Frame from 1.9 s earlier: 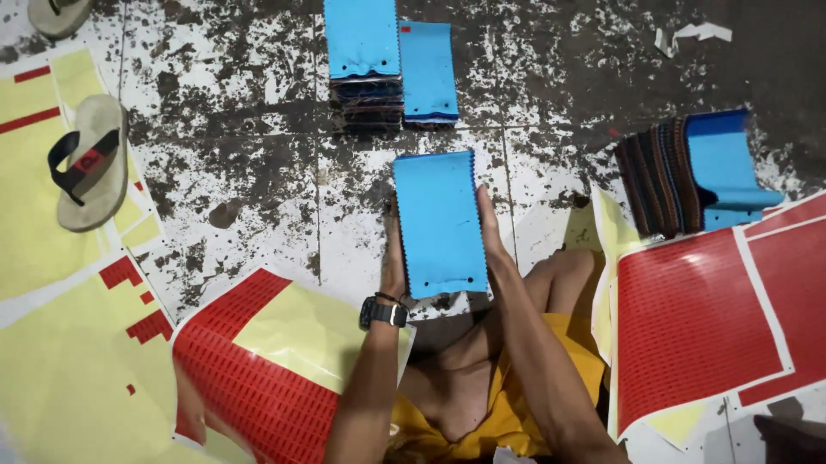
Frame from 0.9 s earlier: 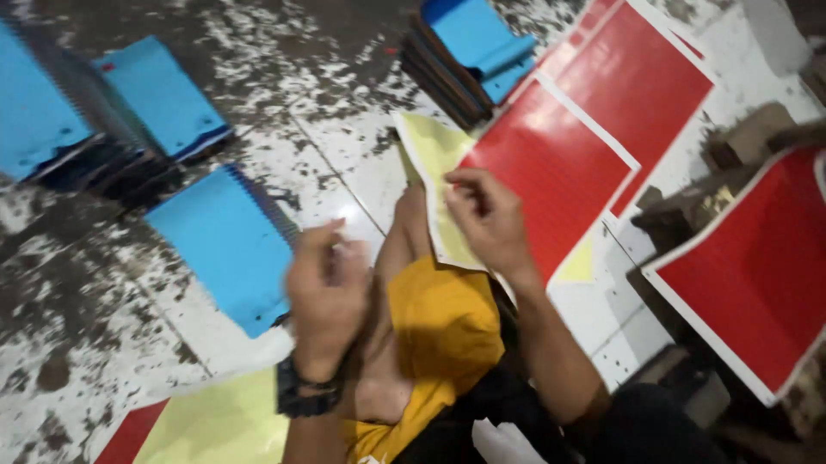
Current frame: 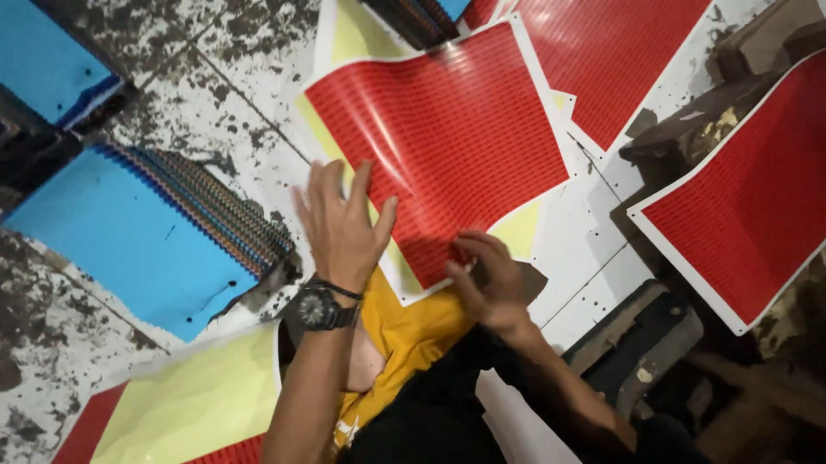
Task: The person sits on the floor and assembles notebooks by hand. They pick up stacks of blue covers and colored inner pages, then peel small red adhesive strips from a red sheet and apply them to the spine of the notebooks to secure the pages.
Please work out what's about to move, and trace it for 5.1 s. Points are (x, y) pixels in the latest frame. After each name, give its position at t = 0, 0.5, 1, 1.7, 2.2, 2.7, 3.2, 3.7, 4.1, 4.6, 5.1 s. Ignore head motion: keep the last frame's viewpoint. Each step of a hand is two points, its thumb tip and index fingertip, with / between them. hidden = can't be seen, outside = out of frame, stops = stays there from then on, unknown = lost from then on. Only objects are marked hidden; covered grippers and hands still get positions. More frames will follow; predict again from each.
red sticker sheet: (436, 148) (438, 148) (445, 146) (449, 139) (452, 138) (452, 135) stops
left hand: (393, 199)/(367, 165) (428, 260)/(442, 232) (425, 280)/(438, 271) (432, 268)/(430, 264) (433, 267)/(432, 262) (423, 276)/(429, 240) (430, 272)/(418, 234) (431, 276)/(412, 225) (427, 250)/(415, 206) (412, 238)/(399, 202) (421, 246)/(399, 205)
right hand: (447, 266)/(457, 243) (456, 276)/(463, 267) (441, 281)/(450, 270) (447, 279)/(451, 264) (439, 273)/(452, 261) (444, 272)/(451, 267) (438, 266)/(449, 256) (440, 269)/(439, 256) (433, 260)/(441, 254) (425, 261)/(433, 251) (425, 252)/(443, 239)

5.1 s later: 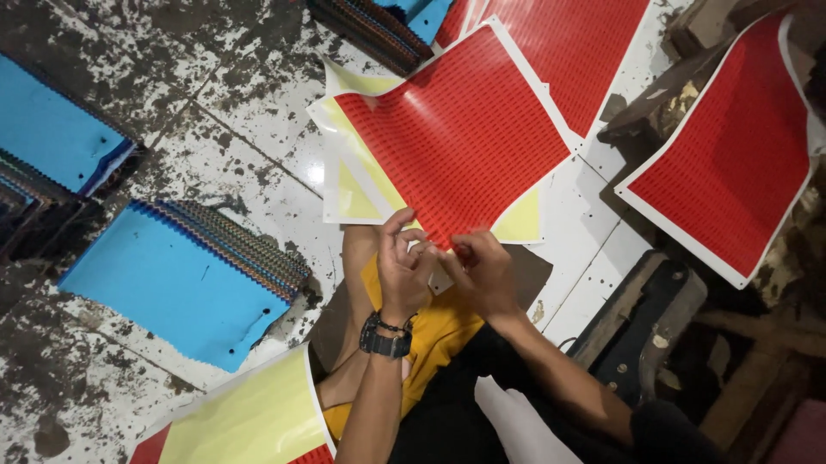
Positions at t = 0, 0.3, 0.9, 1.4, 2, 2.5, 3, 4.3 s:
small red sticker: hidden hidden hidden (413, 252) (422, 267) (409, 261) (414, 272) hidden
left hand: (433, 248)/(408, 214) (435, 228)/(423, 199) (437, 226)/(396, 190) (415, 225)/(398, 189) (409, 227)/(398, 191) (407, 225)/(396, 188) (399, 215)/(387, 190) (31, 411)/(32, 373)
right hand: (438, 253)/(452, 238) (441, 254)/(448, 249) (431, 252)/(446, 244) (434, 249)/(446, 240) (443, 248)/(462, 231) (432, 244)/(441, 240) (422, 270)/(444, 246) (97, 312)/(104, 304)

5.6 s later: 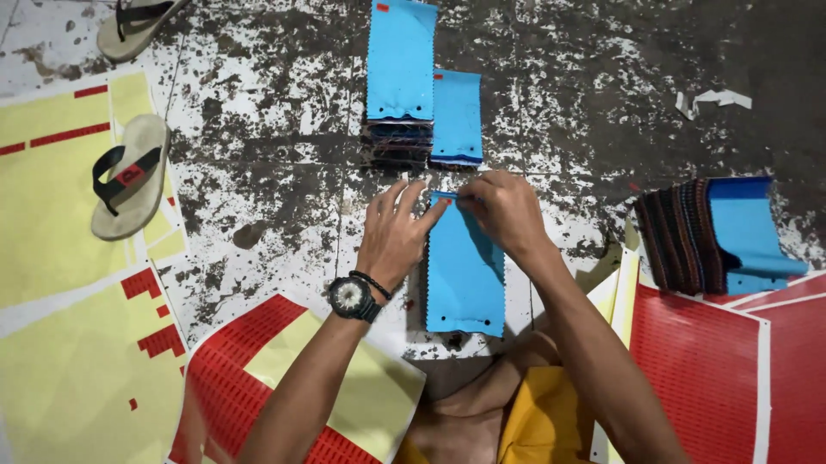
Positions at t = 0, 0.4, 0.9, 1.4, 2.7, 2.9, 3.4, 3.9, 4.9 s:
small red sticker: hidden hidden hidden hidden (441, 212) (443, 214) (447, 196) (446, 195) hidden
small red sticker: hidden (401, 263) (410, 260) hidden (406, 247) (407, 248) hidden hidden hidden
left hand: (416, 220)/(439, 204) (396, 217)/(412, 181) (416, 220)/(439, 186) (414, 208)/(438, 201) (421, 207)/(441, 186) (424, 208)/(444, 188) (412, 205)/(439, 200) (414, 204)/(433, 195) (404, 206)/(431, 192)
right hand: (465, 204)/(462, 197) (466, 214)/(469, 218) (457, 217)/(457, 215) (454, 210)/(455, 206) (455, 217)/(452, 215) (455, 217)/(452, 218) (454, 200)/(453, 201) (463, 201)/(463, 198) (456, 207)/(457, 206)

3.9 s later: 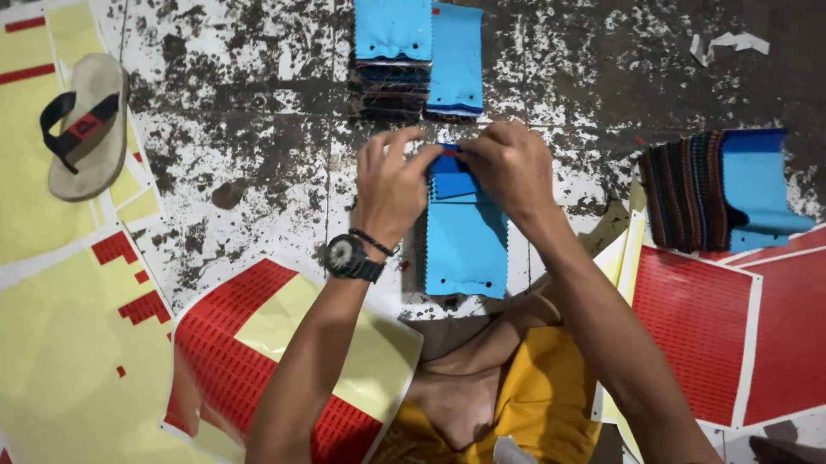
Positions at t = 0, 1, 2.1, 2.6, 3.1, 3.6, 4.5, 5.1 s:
small red sticker: hidden hidden (431, 164) (420, 164) (450, 171) (462, 156) (459, 151) hidden
small red sticker: hidden hidden (419, 182) (410, 181) (434, 190) hidden hidden (442, 176)
small red sticker: hidden hidden (409, 197) (402, 197) (427, 203) hidden hidden (434, 192)
left hand: (414, 159)/(435, 149) (404, 162)/(434, 146) (440, 143)/(439, 130) (425, 147)/(425, 134) (456, 139)/(447, 132) (417, 133)/(423, 128) (435, 152)/(451, 155) (450, 126)/(453, 120)
right hand: (467, 157)/(467, 153) (460, 163)/(461, 162) (473, 151)/(469, 134) (471, 148)/(469, 155) (462, 177)/(457, 175) (473, 165)/(470, 165) (473, 151)/(472, 147) (458, 178)/(452, 176)

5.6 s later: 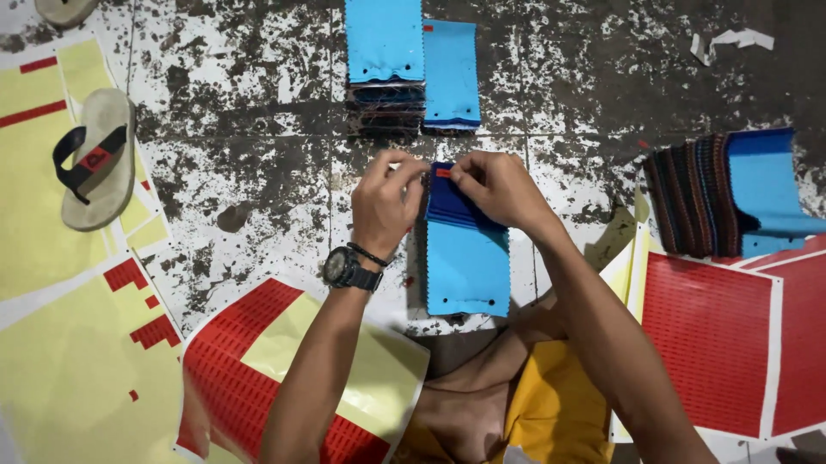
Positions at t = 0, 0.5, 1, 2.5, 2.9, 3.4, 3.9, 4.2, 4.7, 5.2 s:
small red sticker: (418, 213) (415, 211) (411, 209) (448, 172) hidden hidden hidden hidden hidden hidden
left hand: (412, 173)/(424, 170) (423, 171)/(440, 174) (420, 147)/(429, 140) (417, 177)/(441, 172) (434, 180)/(458, 150) (441, 190)/(445, 202) (446, 172)/(445, 205) (453, 186)/(453, 183) (469, 178)/(478, 159) (692, 391)/(718, 394)
right hand: (455, 178)/(454, 179) (467, 174)/(464, 160) (448, 209)/(442, 204) (466, 174)/(464, 165) (465, 211)/(469, 211) (475, 256)/(461, 206) (466, 244)/(457, 229) (458, 319)/(449, 310) (492, 342)/(491, 309) (668, 413)/(667, 393)

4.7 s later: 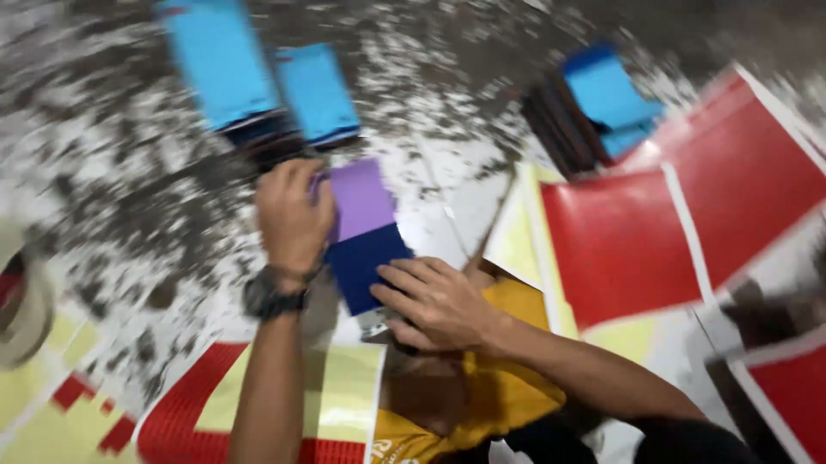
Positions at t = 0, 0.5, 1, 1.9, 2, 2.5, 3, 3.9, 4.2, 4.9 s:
red sticker sheet: (617, 247) (624, 245) (617, 244) (615, 245) (618, 243) (625, 243) (635, 239) stops
small red sticker: hidden hidden hidden hidden hidden hidden (568, 278) (562, 257) (558, 253) (556, 238)
left hand: (325, 184)/(324, 165) (594, 294)/(615, 288) (592, 309)/(608, 302) (577, 316)/(579, 305) (571, 319)/(576, 297) (575, 319)/(567, 286) (571, 313)/(562, 273) (567, 307)/(568, 270) (572, 300)/(563, 266) (569, 275)/(561, 252)
right hand: (384, 319)/(374, 291) (596, 321)/(590, 303) (574, 329)/(584, 318) (573, 325)/(586, 317) (573, 323)/(583, 318) (569, 316)/(579, 313) (581, 314)/(589, 303) (562, 313)/(570, 308) (561, 317)/(571, 293) (573, 300)/(585, 300)

